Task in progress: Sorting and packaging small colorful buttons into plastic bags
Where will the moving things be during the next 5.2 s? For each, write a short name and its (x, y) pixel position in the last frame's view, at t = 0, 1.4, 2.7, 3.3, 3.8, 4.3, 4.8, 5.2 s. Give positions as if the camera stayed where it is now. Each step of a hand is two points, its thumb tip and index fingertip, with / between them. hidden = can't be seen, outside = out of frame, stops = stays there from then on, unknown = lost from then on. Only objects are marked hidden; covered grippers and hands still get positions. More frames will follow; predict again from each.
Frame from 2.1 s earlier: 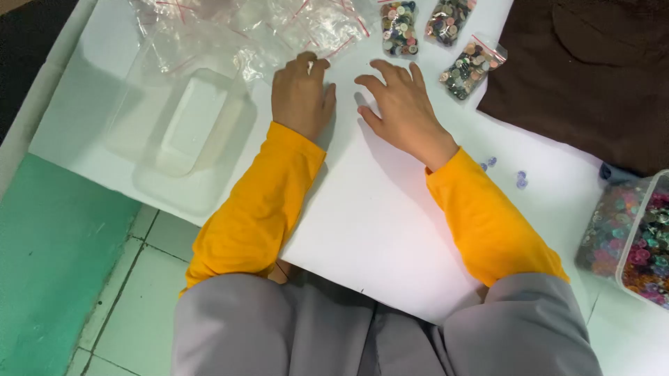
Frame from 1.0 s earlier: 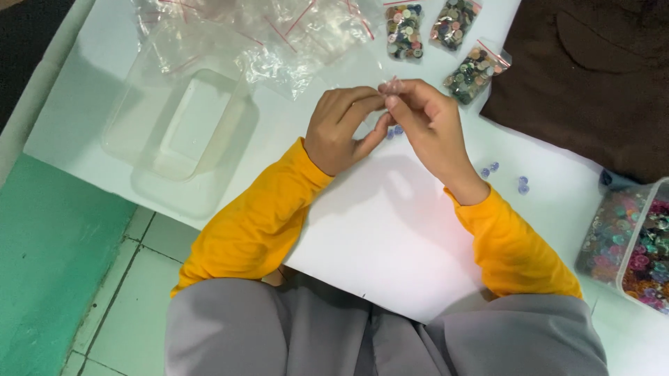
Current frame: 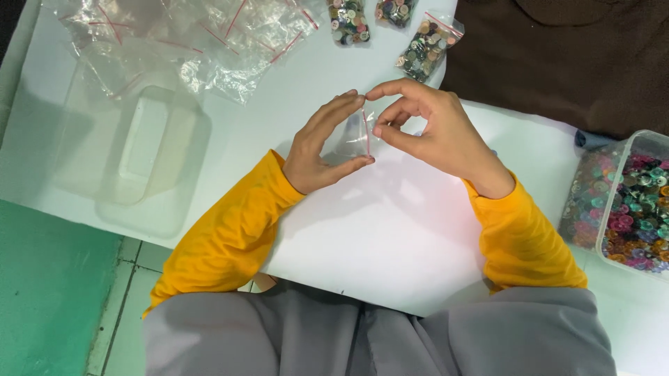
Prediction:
clear zip bag with red seal: (354, 136) (358, 157) (321, 126) (361, 136) (327, 103) (356, 132) (350, 122) (349, 112)
small bunch of purple buttons: (355, 120) (355, 120) (398, 85) (357, 118) (333, 137) (347, 157) (338, 148) (341, 142)
small bunch of purple buttons: hidden (384, 124) (384, 124) hidden hidden (402, 94) (352, 150) (354, 144)
left hand: (372, 157)/(361, 102) (381, 179)/(376, 125) (306, 94)/(358, 98) (358, 112)/(399, 133) (309, 64)/(363, 75) (347, 108)/(393, 120) (339, 90)/(387, 102) (335, 76)/(382, 92)
right hand: (379, 132)/(368, 100) (361, 130)/(385, 122) (397, 91)/(395, 75) (396, 111)/(384, 98) (378, 130)/(373, 134) (395, 103)/(398, 83) (411, 111)/(406, 89) (421, 145)/(413, 141)

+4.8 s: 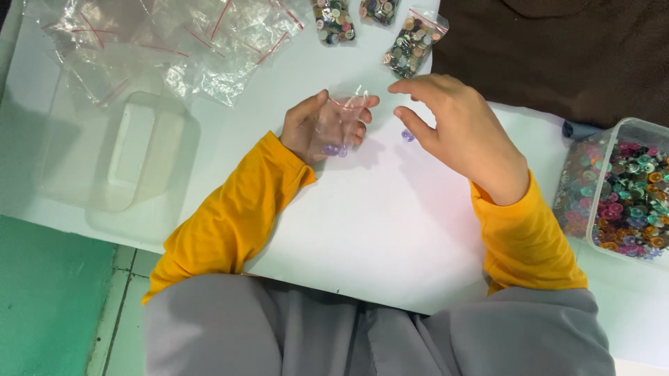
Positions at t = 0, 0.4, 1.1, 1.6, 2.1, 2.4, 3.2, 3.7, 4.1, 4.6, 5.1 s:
clear zip bag with red seal: (340, 124) (338, 114) (416, 143) (406, 117) (407, 145) (410, 128) (410, 145) (414, 126) (448, 104) (441, 107) (453, 100)
small bunch of purple buttons: (408, 136) (422, 134) (449, 130) hidden hidden hidden hidden hidden hidden hidden hidden
small bunch of purple buttons: (484, 151) (484, 151) hidden hidden hidden hidden (455, 133) hidden hidden hidden hidden
left hand: (327, 93)/(376, 103) (323, 79)/(371, 93) (420, 118)/(447, 142) (401, 80)/(445, 92) (414, 123)/(445, 136) (405, 98)/(448, 114) (413, 125)/(440, 142) (402, 86)/(457, 106) (433, 124)/(434, 110) (437, 124)/(438, 111) (431, 133)/(431, 121)
right hand: (398, 111)/(393, 89) (412, 144)/(404, 140) (454, 126)/(450, 105) (438, 150)/(435, 148) (448, 129)/(441, 111) (489, 146)/(490, 126) (456, 128)/(444, 117) (407, 144)/(414, 130) (443, 118)/(444, 118) (438, 124)/(444, 124) (447, 123)/(450, 121)

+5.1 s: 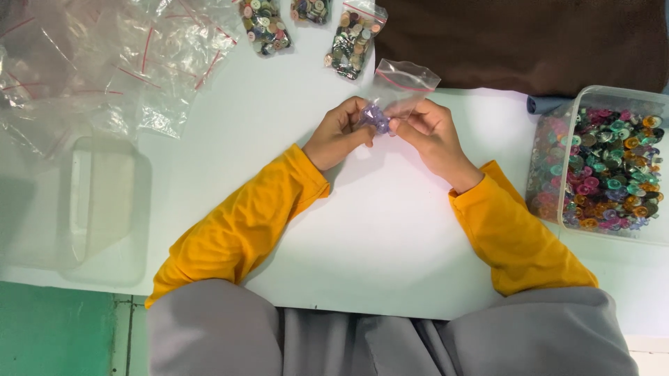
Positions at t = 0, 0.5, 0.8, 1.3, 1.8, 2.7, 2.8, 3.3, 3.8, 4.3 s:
clear zip bag with red seal: (393, 96) (397, 101) (416, 93) (404, 92) (398, 98) (401, 87) (404, 87) (414, 97) (412, 93) (393, 93)
left hand: (379, 133)/(376, 120) (374, 136)/(376, 122) (374, 124)/(375, 106) (382, 135)/(378, 110) (382, 133)/(378, 122) (385, 126)/(384, 119) (384, 128)/(380, 121) (385, 128)/(383, 122) (380, 124)/(381, 118) (374, 118)/(379, 112)
right hand: (389, 122)/(391, 119) (387, 125)/(391, 110) (397, 119)/(405, 110) (390, 122)/(399, 107) (385, 128)/(391, 109) (403, 114)/(400, 96) (408, 111)/(400, 98) (395, 118)/(390, 110) (394, 120)/(392, 103) (399, 115)/(391, 102)

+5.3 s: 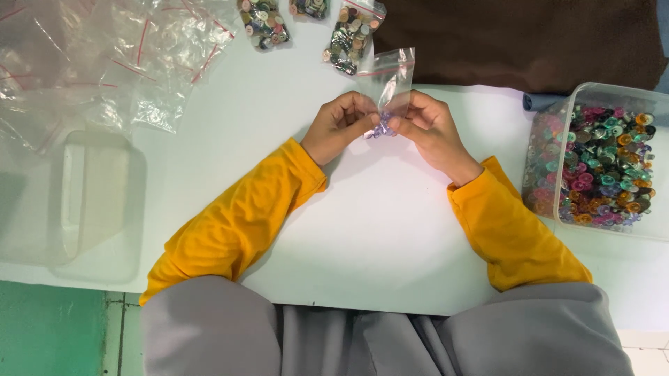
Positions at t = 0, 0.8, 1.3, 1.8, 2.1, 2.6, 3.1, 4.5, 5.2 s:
clear zip bag with red seal: (385, 92) (386, 92) (390, 94) (377, 87) (378, 90) (387, 89) (388, 85) (373, 129) (368, 129)
left hand: (381, 119)/(378, 112) (385, 128)/(375, 111) (379, 125)/(372, 106) (377, 114)/(380, 110) (377, 111)/(376, 104) (377, 121)/(378, 101) (382, 128)/(378, 111) (365, 144)/(368, 127) (361, 105)/(358, 108)
right hand: (387, 120)/(387, 111) (392, 110)/(386, 117) (392, 114)/(392, 108) (394, 114)/(392, 106) (387, 118)/(390, 105) (394, 115)/(398, 90) (402, 107)/(401, 90) (391, 114)/(389, 115) (397, 105)/(394, 108)

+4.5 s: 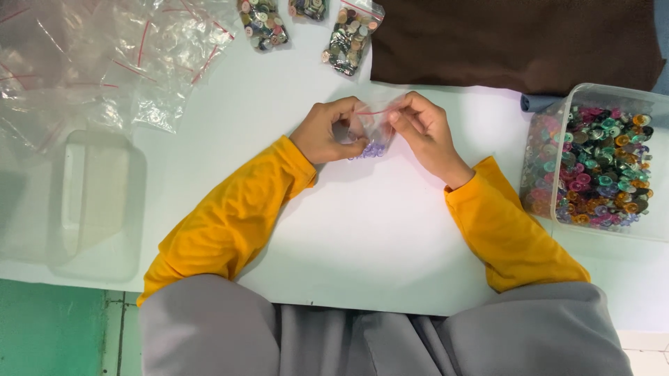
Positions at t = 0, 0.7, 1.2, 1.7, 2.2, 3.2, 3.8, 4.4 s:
clear zip bag with red seal: (372, 128) (369, 128) (372, 132) (372, 142) (371, 149) (374, 126) (372, 132) (349, 154)
left hand: (364, 144)/(368, 127) (361, 105)/(358, 108) (362, 108)/(356, 114) (369, 117)/(365, 118) (371, 122)/(367, 119) (361, 99)/(359, 102) (361, 106)/(352, 109) (331, 139)/(318, 146)
right hand: (390, 114)/(389, 115) (396, 105)/(393, 108) (397, 105)/(396, 111) (378, 120)/(383, 115) (379, 120)/(380, 126) (395, 104)/(393, 102) (384, 113)/(387, 115) (351, 152)/(348, 136)

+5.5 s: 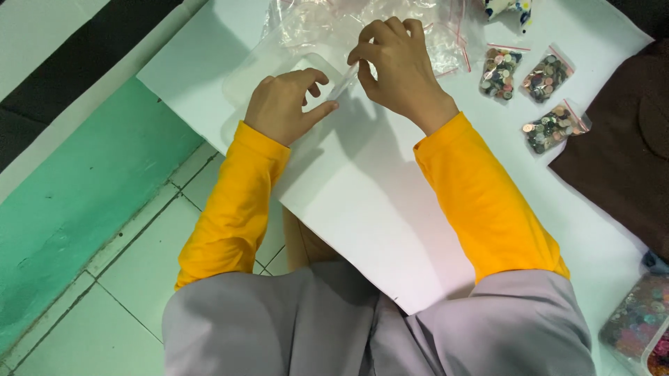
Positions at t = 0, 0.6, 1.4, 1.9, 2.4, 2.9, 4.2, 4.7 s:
clear zip bag with red seal: (344, 84) (335, 81) (324, 78) (324, 78) (324, 78) (324, 78) hidden hidden
left hand: (336, 105)/(324, 88) (374, 111)/(374, 82) (484, 194)/(491, 177) (636, 304)/outside (625, 338)/outside outside outside (640, 330)/(662, 325)
right hand: (367, 60)/(352, 62) (393, 73)/(375, 49) (500, 197)/(508, 178) (607, 335)/(606, 316) outside outside outside outside

